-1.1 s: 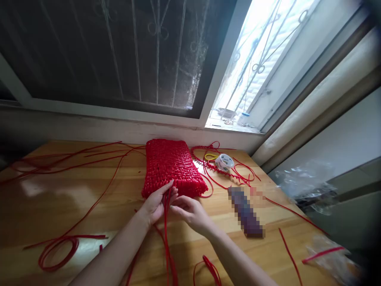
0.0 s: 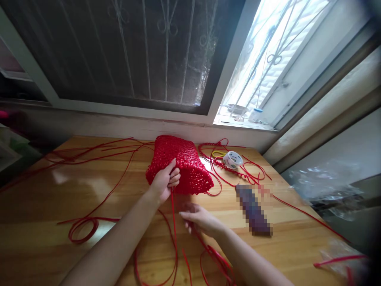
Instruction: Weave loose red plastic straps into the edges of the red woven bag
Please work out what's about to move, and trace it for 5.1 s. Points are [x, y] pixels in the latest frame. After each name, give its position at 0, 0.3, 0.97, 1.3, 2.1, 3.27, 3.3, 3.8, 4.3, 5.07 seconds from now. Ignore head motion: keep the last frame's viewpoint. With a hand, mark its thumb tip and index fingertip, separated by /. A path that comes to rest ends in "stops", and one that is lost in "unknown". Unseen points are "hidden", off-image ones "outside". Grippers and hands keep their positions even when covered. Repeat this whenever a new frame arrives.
red woven bag: [179, 164] [182, 161] [185, 151] [179, 163] [185, 167] stops
bunch of long red plastic straps: [175, 230] [184, 225] [177, 229] [178, 233] [197, 239] [212, 241] [212, 241] [219, 238] [226, 205] [217, 234]
left hand: [175, 161]/[171, 173] [172, 154]/[168, 166] [185, 197]/[188, 198] [189, 210]/[194, 217] [207, 234]/[203, 243] [194, 205]/[201, 194] [195, 208]/[203, 196] [201, 212]/[208, 212] [214, 236]/[221, 214] [225, 283]/[227, 251]
right hand: [183, 212]/[182, 210] [186, 179]/[185, 187] [190, 172]/[194, 167] [176, 179]/[171, 173] [200, 207]/[192, 196] [200, 215]/[191, 211] [200, 215]/[191, 210] [202, 217]/[193, 216] [215, 213]/[204, 214] [215, 204]/[206, 212]

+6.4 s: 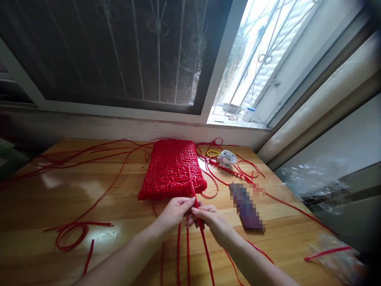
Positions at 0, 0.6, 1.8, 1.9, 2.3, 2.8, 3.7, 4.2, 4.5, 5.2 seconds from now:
red woven bag: [173, 169] [173, 169] [168, 159] [168, 159] [167, 160] [167, 161] stops
bunch of long red plastic straps: [203, 238] [188, 237] [167, 230] [167, 231] [164, 232] [151, 233] [170, 232] [175, 226] [176, 223] [174, 222]
thin curled red plastic strap: [236, 270] [236, 270] [229, 239] [227, 236] [208, 180] [206, 171] stops
short red plastic strap: [89, 257] [89, 257] [89, 257] [89, 257] [89, 257] [143, 237] [203, 215] [212, 216] stops
left hand: [197, 197]/[204, 209] [194, 193]/[197, 198] [181, 179]/[185, 187] [182, 179]/[186, 187] [181, 179]/[186, 187] [183, 176]/[186, 184] [184, 181]/[187, 188] [186, 191]/[188, 200] stops

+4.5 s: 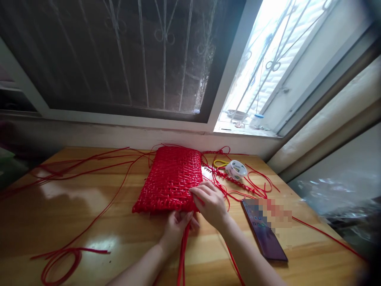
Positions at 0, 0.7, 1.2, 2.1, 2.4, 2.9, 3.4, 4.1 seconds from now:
short red plastic strap: [230, 253] [228, 251] hidden hidden hidden [225, 244] [224, 241] [222, 238]
right hand: [195, 194]/[189, 193] [197, 198]/[195, 203] [195, 197]/[196, 203] [192, 200]/[193, 208] [193, 198]/[193, 202] [195, 199]/[191, 201] [196, 197]/[191, 199] [196, 198]/[193, 202]

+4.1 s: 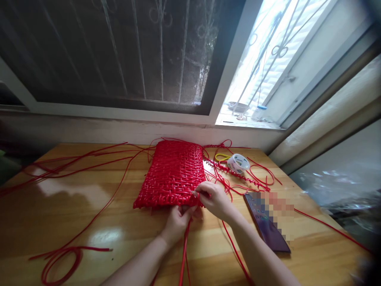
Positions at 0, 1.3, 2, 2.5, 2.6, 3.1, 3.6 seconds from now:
bunch of long red plastic straps: [184, 251] [184, 250] [185, 249] [193, 249] [195, 252] [195, 252] [196, 255]
short red plastic strap: [228, 234] [227, 233] [227, 232] [233, 244] [229, 235] [217, 209] [217, 209]
left hand: [197, 206]/[200, 212] [195, 204]/[198, 212] [197, 204]/[200, 214] [198, 204]/[198, 206] [199, 205]/[197, 204] stops
right hand: [199, 193]/[196, 197] [197, 193]/[187, 190] [199, 194]/[190, 189] [206, 218]/[202, 221] [195, 212]/[195, 216] [194, 194]/[197, 214] [194, 189]/[191, 209]

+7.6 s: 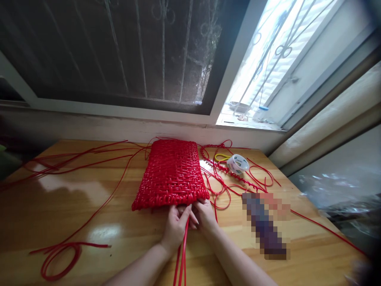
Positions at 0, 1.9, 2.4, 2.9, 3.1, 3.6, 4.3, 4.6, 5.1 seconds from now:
short red plastic strap: [215, 214] hidden hidden hidden hidden [223, 241] [223, 242] [221, 237] [220, 233]
left hand: [192, 206]/[189, 207] [196, 207]/[197, 219] [195, 207]/[198, 221] [195, 207]/[198, 221] [195, 207]/[196, 219] stops

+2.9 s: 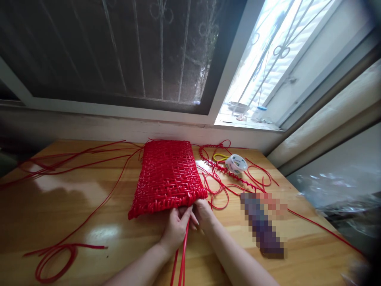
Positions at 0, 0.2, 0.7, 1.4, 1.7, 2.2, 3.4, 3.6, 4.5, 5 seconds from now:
short red plastic strap: hidden hidden [220, 242] [221, 243] [218, 238] [217, 234] [219, 240] [218, 236] stops
left hand: [193, 207]/[196, 222] [193, 207]/[194, 219] [192, 206]/[194, 219] [192, 203]/[193, 218] [193, 203]/[194, 218] [195, 206]/[195, 218] [184, 195]/[186, 213] [184, 194]/[186, 207] [185, 194]/[186, 196] [186, 195]/[187, 194]

